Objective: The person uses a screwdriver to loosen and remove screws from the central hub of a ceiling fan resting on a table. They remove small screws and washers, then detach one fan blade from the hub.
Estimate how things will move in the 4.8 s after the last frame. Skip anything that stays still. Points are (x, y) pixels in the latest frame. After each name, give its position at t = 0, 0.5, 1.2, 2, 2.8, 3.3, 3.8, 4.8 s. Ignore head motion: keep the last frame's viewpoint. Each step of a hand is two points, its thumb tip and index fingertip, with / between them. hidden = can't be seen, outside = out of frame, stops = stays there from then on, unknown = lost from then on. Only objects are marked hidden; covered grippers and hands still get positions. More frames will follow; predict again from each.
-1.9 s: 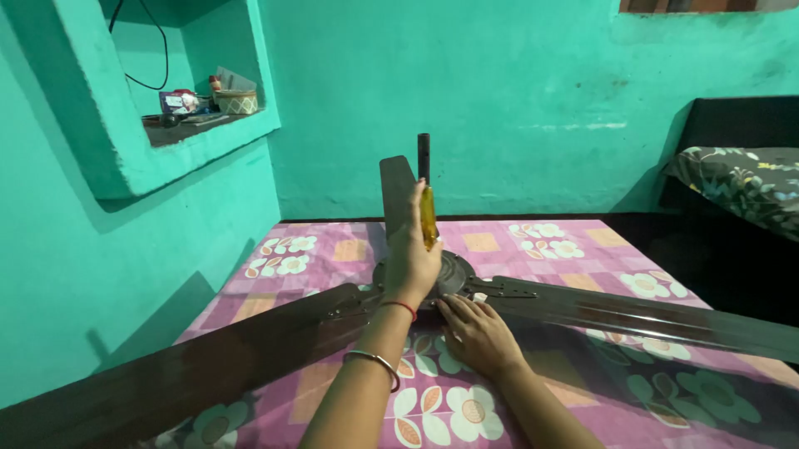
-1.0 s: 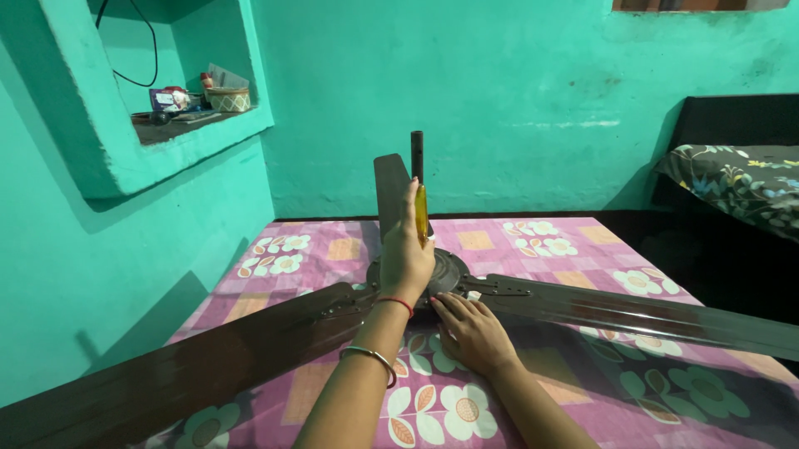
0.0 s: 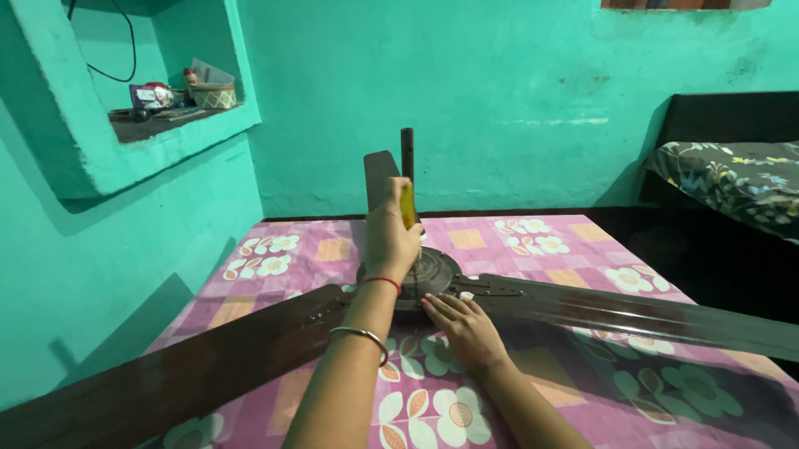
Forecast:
yellow-handled screwdriver: (409, 224) (414, 223) (399, 229) (420, 222) (420, 227) (412, 225) (417, 234) (424, 231)
left hand: (423, 221)/(407, 182) (420, 228)/(415, 173) (417, 230)/(393, 184) (434, 219)/(427, 177) (427, 210)/(423, 174) (424, 228)/(404, 183) (376, 345)/(360, 283) (363, 309)/(357, 282)
right hand: (445, 327)/(426, 299) (434, 326)/(425, 298) (442, 326)/(426, 297) (441, 327)/(425, 298) (436, 323)/(426, 295) (409, 187)/(413, 172) (404, 199)/(411, 182) (419, 211)/(428, 182)

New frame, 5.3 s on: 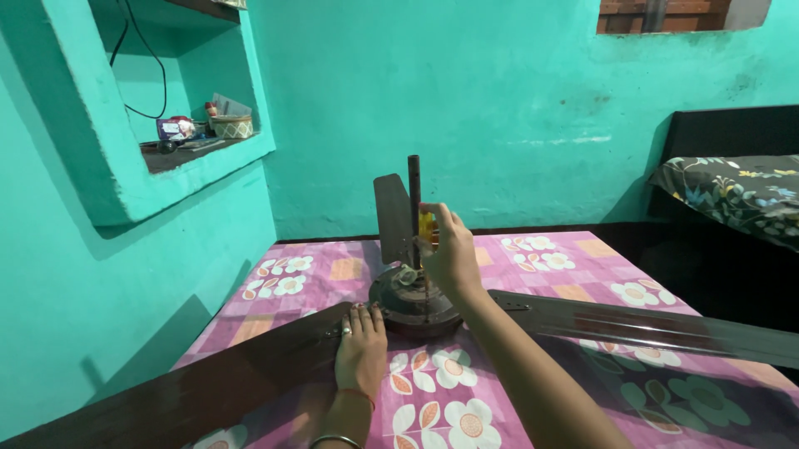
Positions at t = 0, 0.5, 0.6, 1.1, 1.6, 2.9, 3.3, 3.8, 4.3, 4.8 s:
left hand: (376, 335)/(371, 304) (378, 334)/(372, 306) (378, 335)/(371, 305) (385, 334)/(374, 313) (405, 325)/(382, 321) (417, 320)/(385, 300) stops

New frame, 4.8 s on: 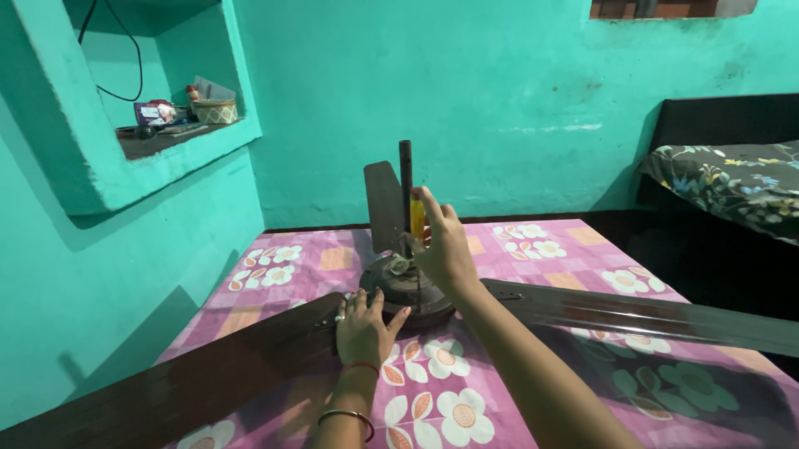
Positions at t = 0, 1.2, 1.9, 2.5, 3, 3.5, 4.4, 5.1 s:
right hand: (410, 238)/(420, 184) (422, 237)/(428, 179) (422, 236)/(434, 176) (417, 244)/(421, 181) (417, 242)/(423, 179) (417, 234)/(422, 178) (413, 245)/(417, 182) (420, 241)/(416, 182)

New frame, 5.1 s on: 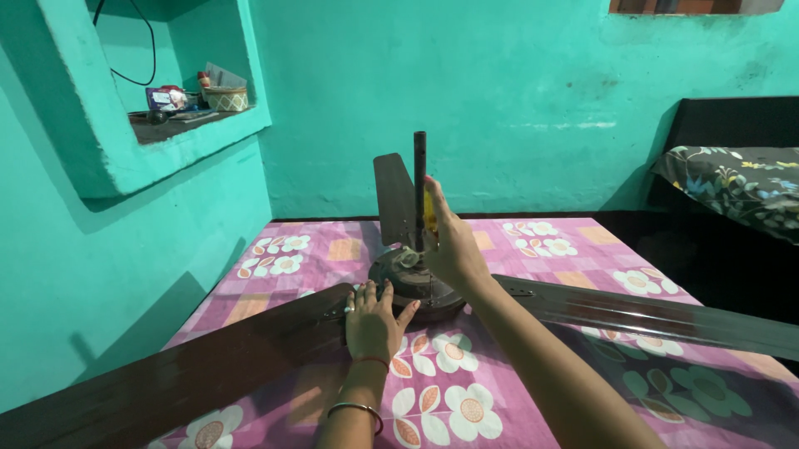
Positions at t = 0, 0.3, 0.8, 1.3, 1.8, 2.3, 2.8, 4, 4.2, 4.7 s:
right hand: (432, 234)/(430, 173) (423, 235)/(430, 175) (420, 233)/(430, 178) (420, 237)/(430, 180) (423, 236)/(434, 180) (424, 234)/(439, 175) (423, 236)/(438, 176) (442, 231)/(452, 171) (430, 232)/(447, 175) (423, 232)/(437, 178)

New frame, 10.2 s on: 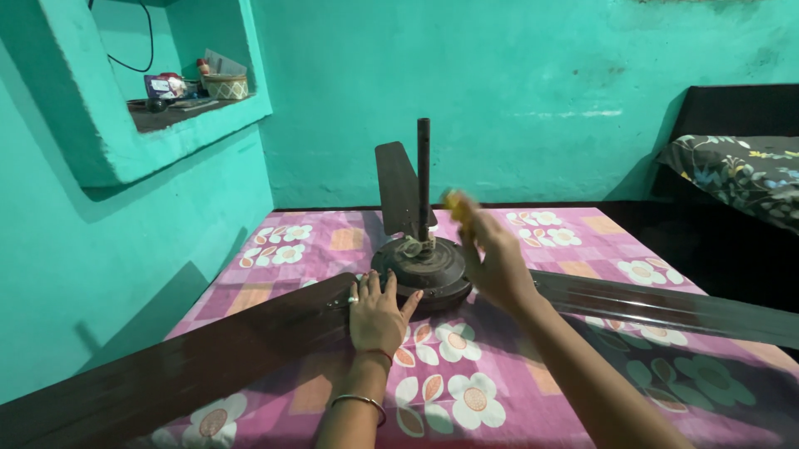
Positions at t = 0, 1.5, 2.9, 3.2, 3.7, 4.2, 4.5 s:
yellow-handled screwdriver: (459, 215) (463, 341) stops
small metal screw: hidden (433, 285) (441, 305) (436, 305) (458, 303) (453, 320) hidden
left hand: (419, 291)/(388, 270) (417, 297)/(411, 276) (438, 312)/(437, 305) (434, 306)/(427, 308) (420, 298)/(415, 300) (433, 320)/(432, 319) (429, 315)/(429, 314)
right hand: (461, 230)/(459, 208) (436, 289)/(431, 284) (449, 308)/(442, 306) (451, 309)/(442, 303) (464, 307)/(461, 301) (461, 318)/(461, 311) (452, 322)/(449, 312)

